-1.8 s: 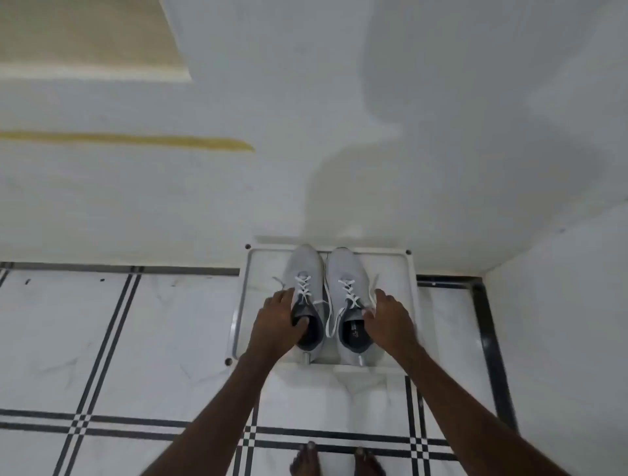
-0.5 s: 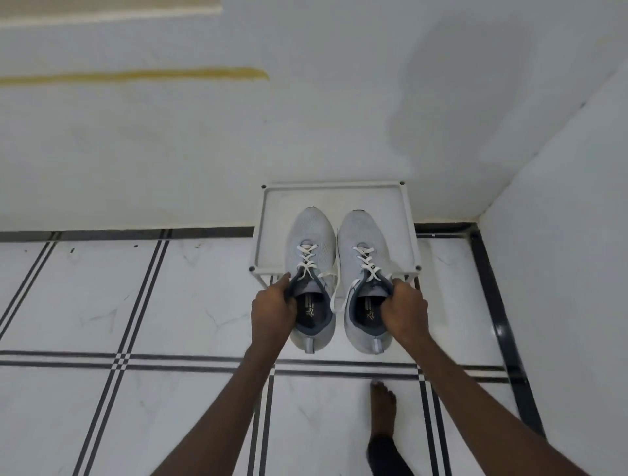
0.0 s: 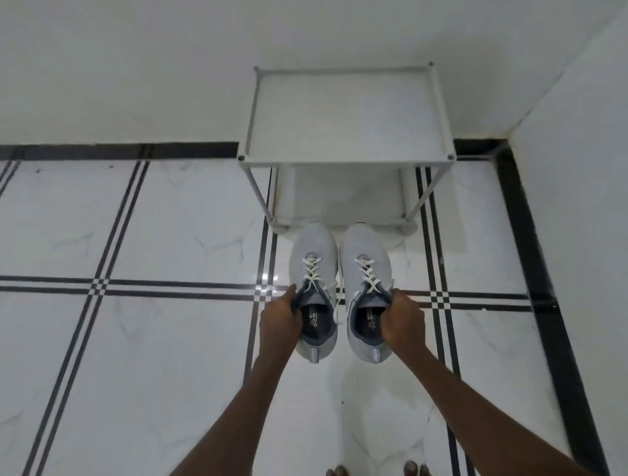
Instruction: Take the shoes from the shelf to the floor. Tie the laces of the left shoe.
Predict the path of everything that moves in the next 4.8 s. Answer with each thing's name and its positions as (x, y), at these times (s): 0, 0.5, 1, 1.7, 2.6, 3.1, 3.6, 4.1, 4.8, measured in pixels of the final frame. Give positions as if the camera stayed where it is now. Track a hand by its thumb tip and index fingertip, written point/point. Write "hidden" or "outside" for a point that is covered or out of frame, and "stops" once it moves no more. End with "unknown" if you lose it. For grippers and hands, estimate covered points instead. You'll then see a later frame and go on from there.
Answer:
grey sneaker with white laces: (314, 290) (322, 308) (305, 307) (293, 310) (292, 319) (291, 315) (288, 316) (289, 316) (288, 321)
grey sneaker with white laces: (366, 291) (357, 306) stops
left hand: (290, 306)/(295, 283) (307, 323)/(309, 308) (291, 322)/(294, 315) (278, 325)/(274, 332) (285, 311)/(279, 312) (281, 308)/(276, 310) (265, 315)/(260, 314) (272, 319)/(271, 320) (265, 297)/(268, 298)
right hand: (395, 306)/(389, 303) (372, 322)/(372, 319) (324, 309)/(326, 301) (307, 320)/(321, 322) (298, 318)/(290, 323) (296, 309)/(303, 320) (296, 312)/(301, 322) (301, 314)/(304, 323) (300, 291)/(300, 292)

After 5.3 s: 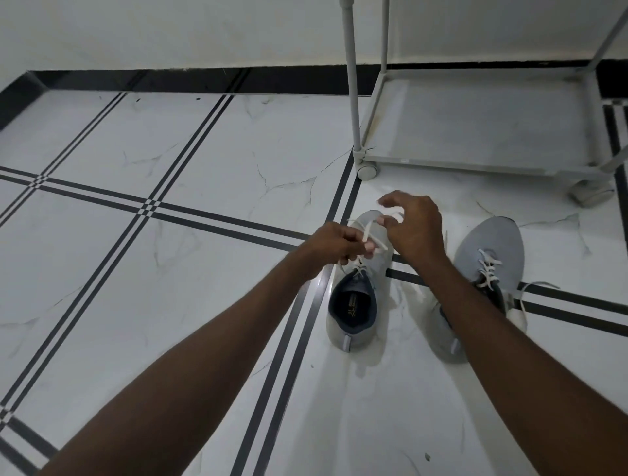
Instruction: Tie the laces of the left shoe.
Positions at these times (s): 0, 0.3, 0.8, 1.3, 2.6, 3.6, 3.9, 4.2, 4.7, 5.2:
left hand: (372, 245)/(374, 249) (357, 244)/(351, 247) (362, 238)/(367, 232) (317, 272)/(307, 265) (318, 262)/(319, 271) (356, 249)/(348, 261) (348, 261)/(357, 257) (349, 260)/(356, 262) (358, 259)/(361, 271) (356, 266)/(351, 265)
right hand: (381, 218)/(380, 208) (374, 244)/(366, 250) (367, 251)/(359, 249) (422, 253)/(427, 263) (392, 255)/(392, 267) (364, 260)/(352, 254) (368, 262)/(351, 252) (364, 258)/(350, 252) (363, 262)/(361, 259) (371, 274)/(361, 271)

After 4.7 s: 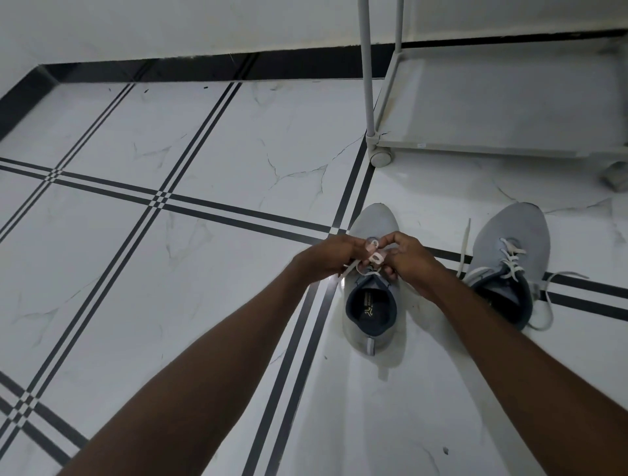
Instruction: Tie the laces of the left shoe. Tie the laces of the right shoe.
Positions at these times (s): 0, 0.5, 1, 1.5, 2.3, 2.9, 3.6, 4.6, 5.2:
grey sneaker with white laces: (372, 278) (374, 278) (381, 276) (379, 271) (379, 272) (381, 273) (379, 278) (500, 261) (500, 261)
left hand: (373, 249)/(376, 261) (371, 256)/(365, 256) (348, 259)/(344, 262) (348, 275)/(346, 268) (316, 281)/(318, 289) (373, 277)/(364, 256) (363, 271)/(346, 274) (485, 270)/(480, 269) (460, 265)/(461, 270)
right hand: (378, 252)/(376, 249) (386, 265)/(377, 261) (395, 263)/(401, 265) (394, 261)/(393, 261) (414, 275)/(411, 280) (398, 267)/(395, 253) (384, 264)/(403, 280) (505, 279)/(526, 285) (547, 289)/(566, 308)

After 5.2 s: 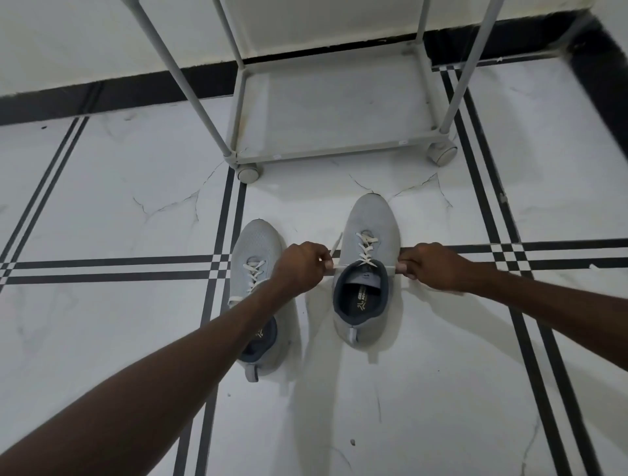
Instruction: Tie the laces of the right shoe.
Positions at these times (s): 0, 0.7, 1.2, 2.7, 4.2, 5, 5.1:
left hand: (328, 263)/(329, 268) (372, 216)/(373, 207) (378, 214)/(377, 222) (362, 248)/(360, 236) (323, 270)/(327, 284) (344, 214)/(350, 238) (348, 208)/(355, 223)
right hand: (398, 265)/(413, 277) (406, 203)/(412, 212) (396, 190)/(392, 195) (385, 242)/(386, 250) (396, 255)/(416, 273) (387, 236)/(377, 239) (384, 234)/(375, 237)

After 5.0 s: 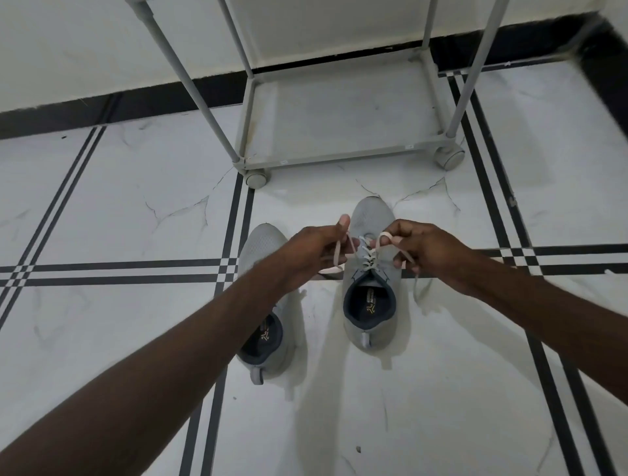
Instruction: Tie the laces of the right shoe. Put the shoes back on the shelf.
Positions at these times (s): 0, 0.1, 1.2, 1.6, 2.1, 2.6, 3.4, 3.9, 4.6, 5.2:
grey sneaker with white laces: (371, 272) (371, 272) (372, 271) (375, 271) (377, 269) (379, 271) (380, 268) (381, 275) (376, 278) (360, 294)
left hand: (348, 218)/(355, 242) (352, 212)/(360, 227) (378, 235)/(380, 243) (375, 252)/(373, 251) (350, 259)/(347, 261) (321, 282)/(332, 283) (377, 276)/(366, 250) (366, 270)/(353, 274) (340, 262)/(328, 260) (271, 329)/(257, 287)
right hand: (391, 240)/(382, 243) (389, 238)/(380, 241) (378, 241)/(377, 234) (392, 251)/(378, 248) (407, 253)/(417, 261) (431, 267)/(424, 269) (395, 269)/(382, 241) (391, 266)/(394, 269) (383, 265)/(391, 237) (372, 317)/(385, 294)

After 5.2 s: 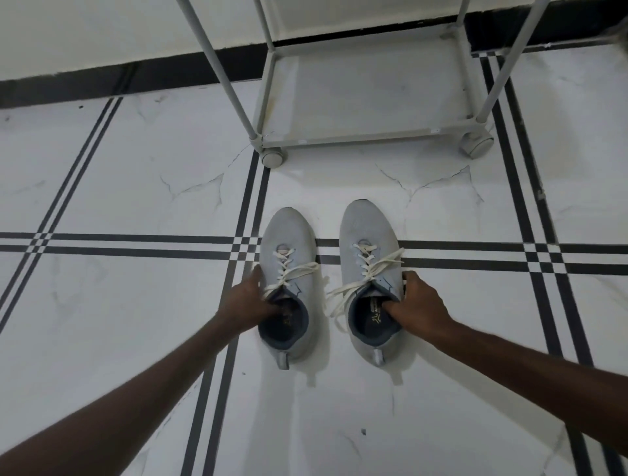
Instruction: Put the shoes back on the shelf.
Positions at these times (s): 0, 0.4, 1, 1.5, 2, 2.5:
grey sneaker with white laces: (286, 285) (312, 266) hidden hidden outside outside
grey sneaker with white laces: (372, 281) (382, 261) hidden hidden outside outside
left hand: (281, 310)/(268, 268) (298, 296)/(297, 255) unknown
right hand: (383, 304)/(398, 282) (402, 289)/(407, 271) unknown

